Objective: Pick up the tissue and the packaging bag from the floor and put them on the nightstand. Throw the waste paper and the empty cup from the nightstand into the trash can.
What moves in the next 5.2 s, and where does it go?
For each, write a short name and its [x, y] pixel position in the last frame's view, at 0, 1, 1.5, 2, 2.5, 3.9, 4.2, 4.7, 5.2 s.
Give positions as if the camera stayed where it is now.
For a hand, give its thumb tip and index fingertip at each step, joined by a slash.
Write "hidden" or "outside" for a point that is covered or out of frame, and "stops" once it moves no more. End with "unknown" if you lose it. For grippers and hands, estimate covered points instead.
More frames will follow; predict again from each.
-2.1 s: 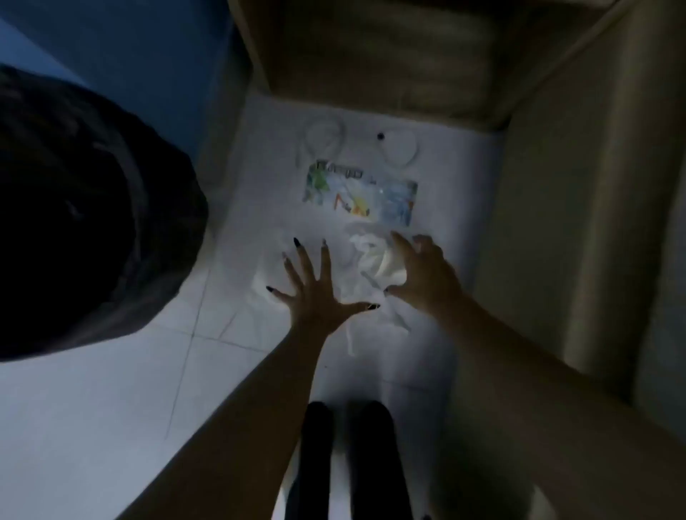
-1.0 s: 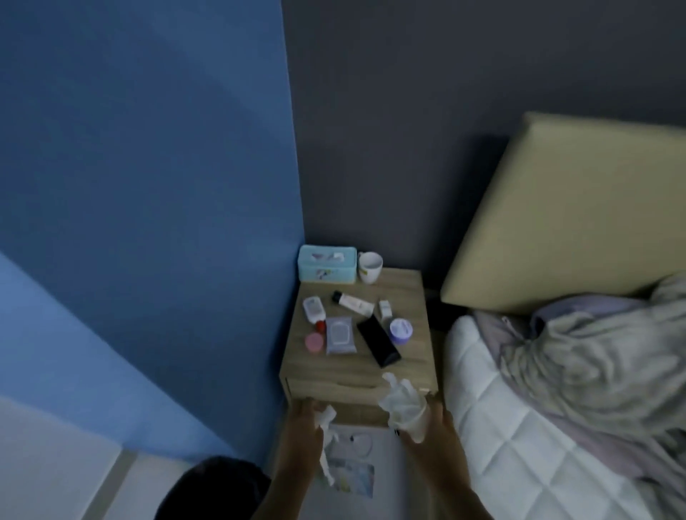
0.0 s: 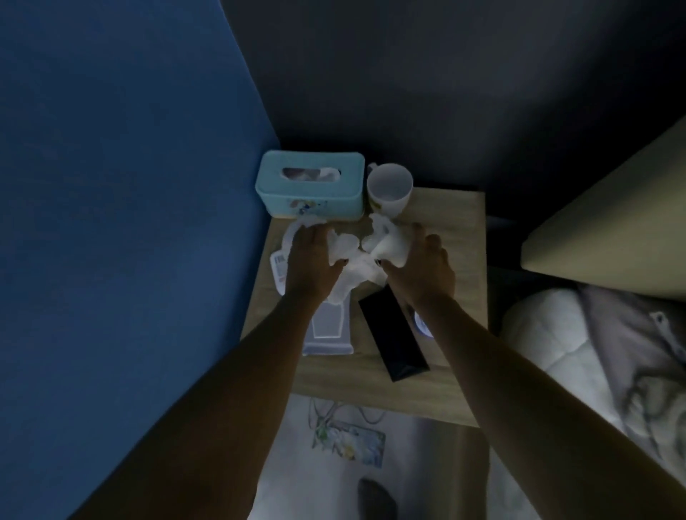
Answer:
crumpled white tissues: [345, 266] [297, 246] stops
colorful packaging bag: [349, 442] [349, 442] [349, 442] [357, 437] [384, 419] [443, 251] [441, 246] [452, 264] [452, 264]
white charging cable: [343, 413] [343, 413] [343, 413] [328, 438] [276, 443] [336, 308] [335, 310] [341, 319] [341, 319]
left hand: [342, 260]/[328, 232] [331, 456]/[329, 422] [334, 424]/[324, 401] [308, 443]/[307, 439] [194, 392]/[210, 360] [349, 332]/[323, 303] [331, 308]/[303, 288] [337, 297]/[300, 273] [393, 402]/[347, 384]
right hand: [380, 261]/[411, 228] [357, 469]/[367, 438] [361, 463]/[371, 426] unknown

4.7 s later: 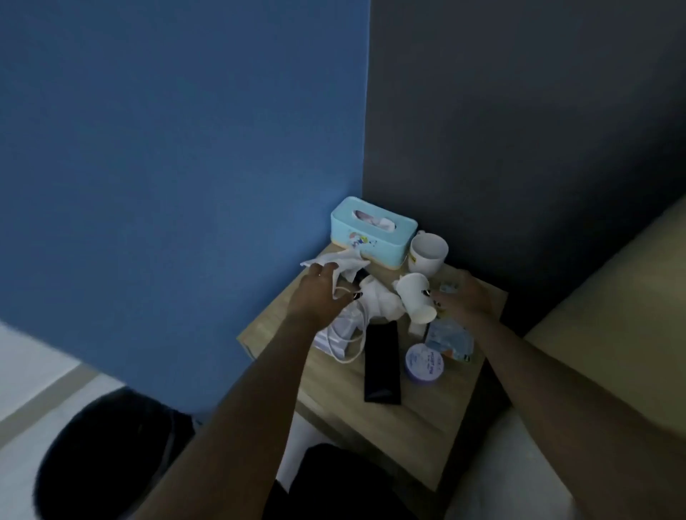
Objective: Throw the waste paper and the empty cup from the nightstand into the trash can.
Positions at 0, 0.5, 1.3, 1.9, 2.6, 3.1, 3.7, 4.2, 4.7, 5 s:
crumpled white tissues: [343, 265] [343, 265] [343, 265] [341, 266] [350, 259] [322, 222] [108, 481] outside [89, 480] [113, 475]
white paper cup stuffed with tissue: [416, 297] [416, 297] [415, 297] [407, 285] [396, 274] [375, 238] [230, 415] [110, 450] [139, 433] [150, 441]
left hand: [353, 294]/[335, 268] [360, 387]/[331, 356] [374, 326]/[363, 304] [378, 290]/[364, 281] [345, 266]/[347, 260] [308, 230]/[308, 223] outside/[57, 519] outside [54, 498]/[55, 491] [94, 486]/[77, 481]
right hand: [427, 292]/[450, 278] [427, 353]/[446, 337] [426, 309]/[439, 292] [400, 289]/[414, 272] [392, 283]/[405, 249] [368, 251]/[383, 222] [215, 470]/[210, 419] [71, 507]/[73, 454] [111, 454]/[113, 421] [123, 455]/[127, 425]

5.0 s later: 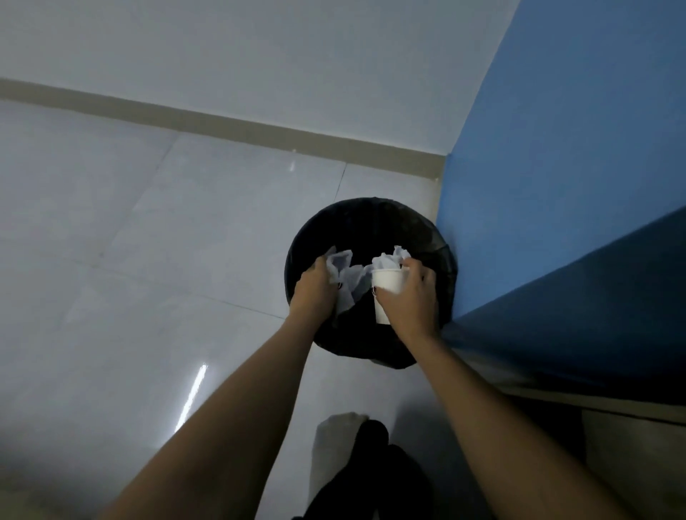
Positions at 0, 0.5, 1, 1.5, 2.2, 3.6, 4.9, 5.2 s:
crumpled white tissues: [346, 279] [355, 291] stops
colorful packaging bag: hidden hidden hidden hidden hidden [430, 401] [360, 352] hidden
left hand: [336, 276]/[330, 253] [335, 279]/[318, 246] [463, 404]/[437, 364] outside outside [257, 316]/[249, 290] [326, 311]/[314, 266] [455, 468]/[440, 360]
right hand: [376, 286]/[403, 262] [393, 303]/[418, 270] outside unknown

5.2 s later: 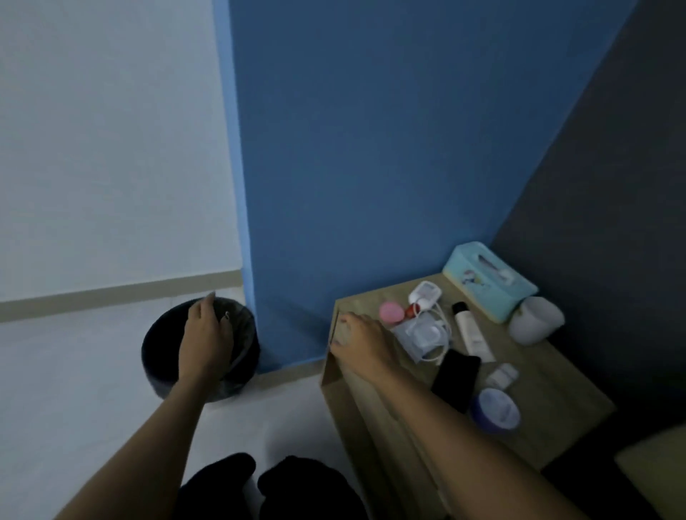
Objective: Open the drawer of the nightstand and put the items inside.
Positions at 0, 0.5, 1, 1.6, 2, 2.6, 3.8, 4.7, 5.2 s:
wooden nightstand drawer: [386, 434] [386, 434] [386, 434] [386, 434] [386, 434] [386, 434] [386, 434] [386, 419] [377, 418]
left hand: [223, 318]/[211, 296] [379, 334]/[363, 308] [418, 372]/[399, 340] [407, 373]/[400, 347] [396, 365]/[392, 343] [371, 380]/[362, 354] [380, 382]/[355, 345] [381, 392]/[351, 363] [373, 395]/[340, 344]
right hand: [332, 341]/[339, 321] [501, 366]/[509, 354] [533, 404]/[542, 391] [524, 407]/[534, 392] [524, 405]/[533, 389] [524, 413]/[531, 402] [514, 419]/[535, 391] [513, 423]/[511, 395] [517, 423]/[513, 398]

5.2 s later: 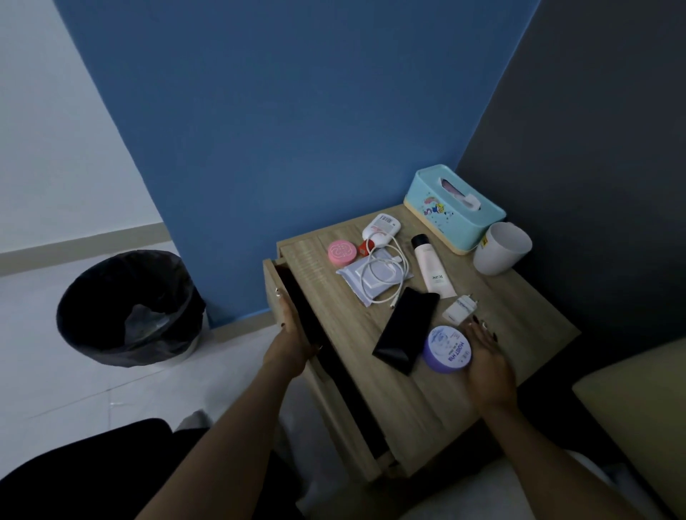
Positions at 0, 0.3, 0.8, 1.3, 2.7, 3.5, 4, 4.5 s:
wooden nightstand drawer: [319, 370] [302, 381] [287, 396] [293, 392] stops
black rectangular case: [406, 329] [406, 329] [406, 329] [406, 329] [401, 322] [273, 326] [238, 342] [238, 348]
left hand: [318, 345]/[278, 294] [300, 363]/[254, 299] [255, 387]/[201, 317] [246, 392]/[192, 317] [207, 333]/[203, 298] [197, 305]/[182, 279] [201, 308]/[179, 281] [201, 310]/[178, 282]
right hand: [472, 359]/[468, 334] [472, 355]/[469, 332] [473, 358]/[467, 334] [469, 359]/[466, 334] [368, 325]/[408, 280] [252, 337]/[280, 276] [227, 337]/[244, 304] [228, 336]/[244, 299]

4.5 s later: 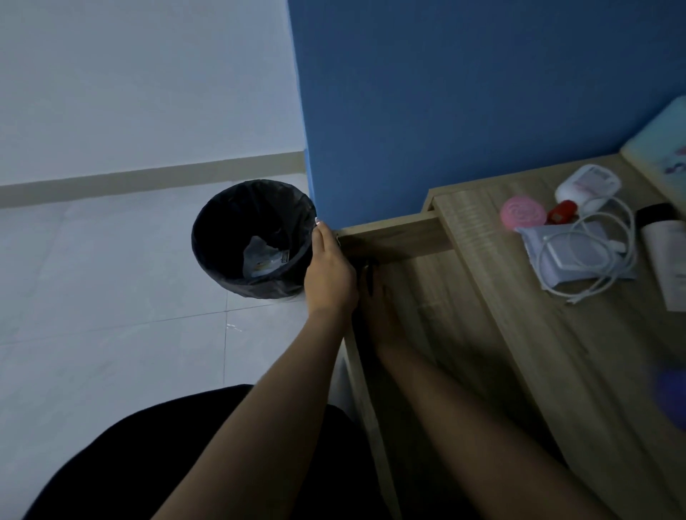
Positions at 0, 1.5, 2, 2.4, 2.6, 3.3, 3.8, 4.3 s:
black rectangular case: [362, 306] [378, 309] stops
round purple jar: [673, 395] [569, 302] [396, 269] [407, 265] [404, 266] [401, 271] stops
left hand: [337, 257]/[315, 220] [342, 242]/[331, 236] [337, 246]/[321, 224] [340, 250]/[327, 226] [340, 250]/[327, 226] [356, 246]/[330, 224] [342, 250]/[330, 223] [339, 249]/[328, 222]
right hand: [353, 289]/[378, 251] [552, 300]/[595, 257] [381, 277]/[395, 247] [394, 271]/[412, 255] [388, 268]/[412, 254] [378, 261]/[396, 243] [491, 187]/[528, 152] [503, 210]/[534, 177]

